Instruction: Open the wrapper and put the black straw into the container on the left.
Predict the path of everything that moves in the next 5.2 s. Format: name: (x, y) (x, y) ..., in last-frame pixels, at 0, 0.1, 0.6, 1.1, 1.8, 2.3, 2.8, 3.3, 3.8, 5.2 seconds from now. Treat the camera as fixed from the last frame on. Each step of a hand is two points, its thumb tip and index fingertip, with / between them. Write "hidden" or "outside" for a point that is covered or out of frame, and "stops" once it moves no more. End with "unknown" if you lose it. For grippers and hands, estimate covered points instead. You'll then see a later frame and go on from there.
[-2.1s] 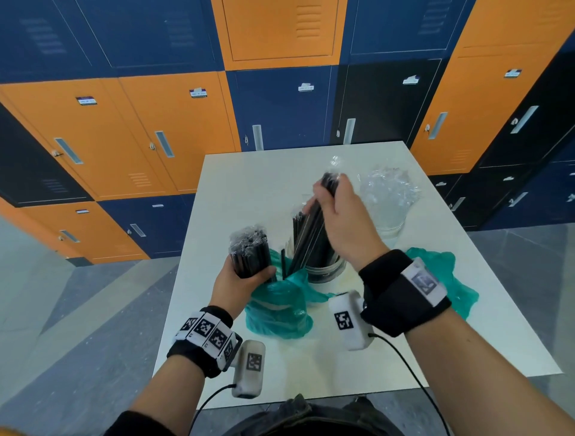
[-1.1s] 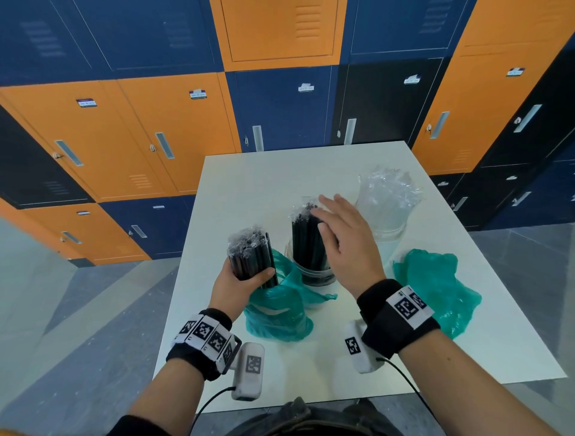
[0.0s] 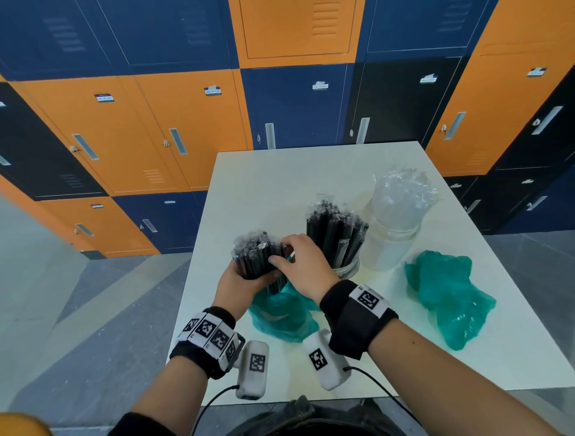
large bundle of wrapped black straws: (255, 256) (255, 256) (259, 259) (266, 257) (266, 256) (263, 257) (258, 259) (261, 266) (261, 266) (266, 260)
green plastic wrapper bag: (284, 315) (284, 315) (290, 315) (296, 311) (296, 310) (294, 311) (285, 314) (286, 317) (290, 321) (296, 312)
small bunch of black straws: hidden hidden (302, 249) (345, 203) (349, 238) hidden hidden hidden hidden hidden
left hand: (281, 273)/(265, 256) (280, 273)/(266, 257) (283, 271)/(265, 257) (289, 271)/(269, 257) (288, 270)/(268, 256) (285, 270)/(266, 256) (281, 273)/(262, 260) (282, 307)/(268, 269) (287, 293)/(277, 272) (287, 284)/(272, 266)
right hand: (271, 254)/(279, 239) (271, 255)/(280, 243) (293, 244)/(297, 246) (356, 161)/(349, 162) (337, 231)/(348, 223) (339, 228)/(335, 208) (292, 287)/(294, 273) (280, 281)/(279, 255) (284, 264)/(290, 265) (341, 239)/(343, 207)

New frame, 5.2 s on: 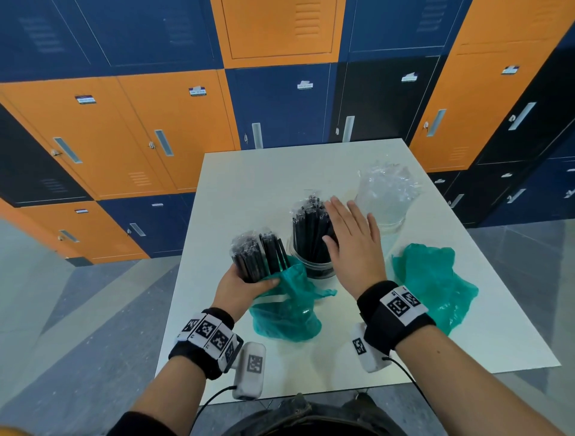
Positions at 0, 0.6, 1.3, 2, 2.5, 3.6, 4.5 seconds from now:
green plastic wrapper bag: (287, 307) (281, 315) (284, 311) (287, 308) (288, 308) (281, 318) (287, 309)
small bunch of black straws: hidden (275, 254) (300, 249) (343, 213) (328, 236) hidden hidden
small bunch of black straws: hidden hidden hidden hidden hidden (275, 253) (343, 189)
right hand: (328, 234)/(329, 203) (271, 263)/(276, 233) (289, 244)/(294, 245) (347, 178)/(352, 185) (322, 239)/(330, 219) (268, 259)/(277, 254) (349, 148)/(351, 155)

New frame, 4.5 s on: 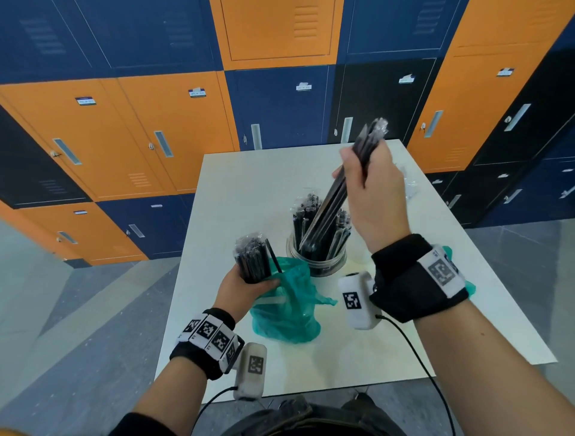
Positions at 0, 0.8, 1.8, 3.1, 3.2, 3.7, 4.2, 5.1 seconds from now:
green plastic wrapper bag: (287, 307) (287, 305) (280, 320) (287, 311) (287, 311) (287, 309) stops
small bunch of black straws: hidden hidden hidden (299, 242) (304, 234) (360, 175) (327, 219) hidden
right hand: (347, 147)/(350, 154) (317, 228)/(309, 208) (259, 265)/(261, 240) (294, 228)/(286, 226) (298, 219)/(292, 220) (368, 133)/(366, 134) (323, 203)/(332, 205) (289, 228)/(294, 202)

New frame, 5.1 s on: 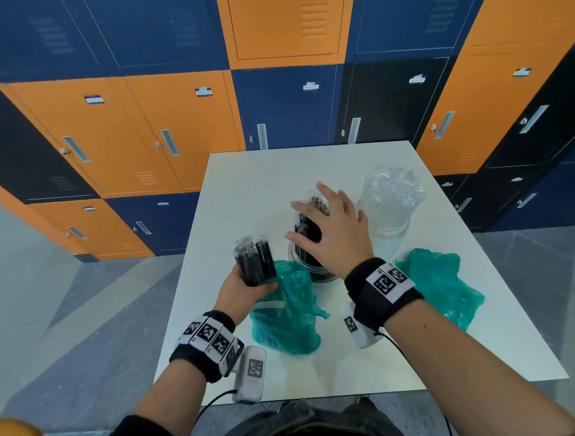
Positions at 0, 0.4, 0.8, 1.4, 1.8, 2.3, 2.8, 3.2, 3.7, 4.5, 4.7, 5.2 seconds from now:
large bundle of wrapped black straws: (254, 262) (254, 262) (252, 263) (250, 272) (243, 274) (248, 271) (259, 268) (259, 267) (257, 266) (259, 270) (261, 267) (251, 267)
green plastic wrapper bag: (287, 311) (286, 312) (286, 311) (281, 324) (277, 324) (279, 325) (288, 320) (288, 319) (287, 318) (281, 329) (279, 332) (282, 320)
small bunch of black straws: hidden hidden hidden hidden (261, 265) (283, 249) (360, 194) (328, 242) hidden hidden hidden hidden
left hand: (277, 283)/(262, 265) (276, 285)/(261, 267) (275, 285)/(260, 269) (274, 299)/(260, 276) (268, 304)/(255, 278) (272, 297)/(265, 283) (279, 294)/(270, 279) (280, 292)/(270, 278) (276, 291)/(267, 276) (275, 296)/(266, 276) (275, 296)/(268, 277) (274, 291)/(265, 278)
right hand: (291, 233)/(297, 206) (308, 214)/(304, 205) (312, 219)/(304, 205) (294, 283)/(278, 257) (258, 279)/(261, 267) (274, 250)/(280, 253) (359, 175)/(357, 178) (316, 255)/(332, 241) (316, 249)/(310, 226) (270, 275)/(278, 271) (275, 270)/(278, 267) (297, 235)/(294, 241)

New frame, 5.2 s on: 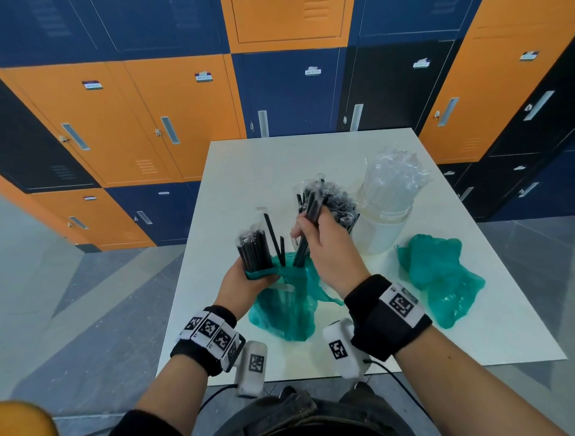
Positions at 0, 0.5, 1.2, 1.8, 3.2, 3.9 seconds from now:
small bunch of black straws: (309, 225) (364, 165) hidden hidden hidden hidden
right hand: (301, 217)/(298, 223) (369, 140)/(363, 144) (320, 213)/(321, 172) (273, 182)/(286, 186) (329, 223)/(322, 208) (277, 266)/(285, 252)

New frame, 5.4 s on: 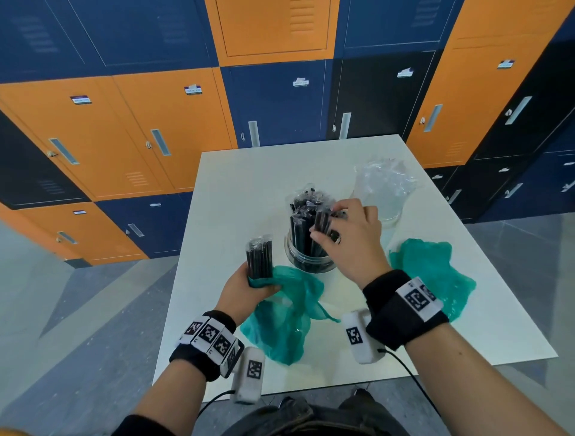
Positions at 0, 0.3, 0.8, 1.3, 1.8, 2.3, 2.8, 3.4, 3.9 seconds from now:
green plastic wrapper bag: (282, 316) (285, 315) (285, 315) (290, 330) (281, 318) (284, 312) (284, 313) (279, 315) (283, 318)
small bunch of black straws: hidden hidden hidden hidden (299, 246) (353, 190) hidden hidden hidden
left hand: (279, 285)/(267, 269) (279, 286)/(269, 270) (275, 285)/(263, 269) (287, 295)/(270, 265) (272, 266)/(267, 259) (273, 267)/(265, 258) (274, 269)/(263, 260) (273, 268)/(268, 261) (284, 276)/(272, 263)
right hand: (313, 232)/(325, 232) (313, 227)/(308, 190) (306, 249)/(296, 228) (271, 264)/(278, 263) (291, 232)/(295, 237) (360, 162)/(356, 161) (323, 232)/(328, 193) (282, 266)/(290, 265) (284, 255)/(298, 266)

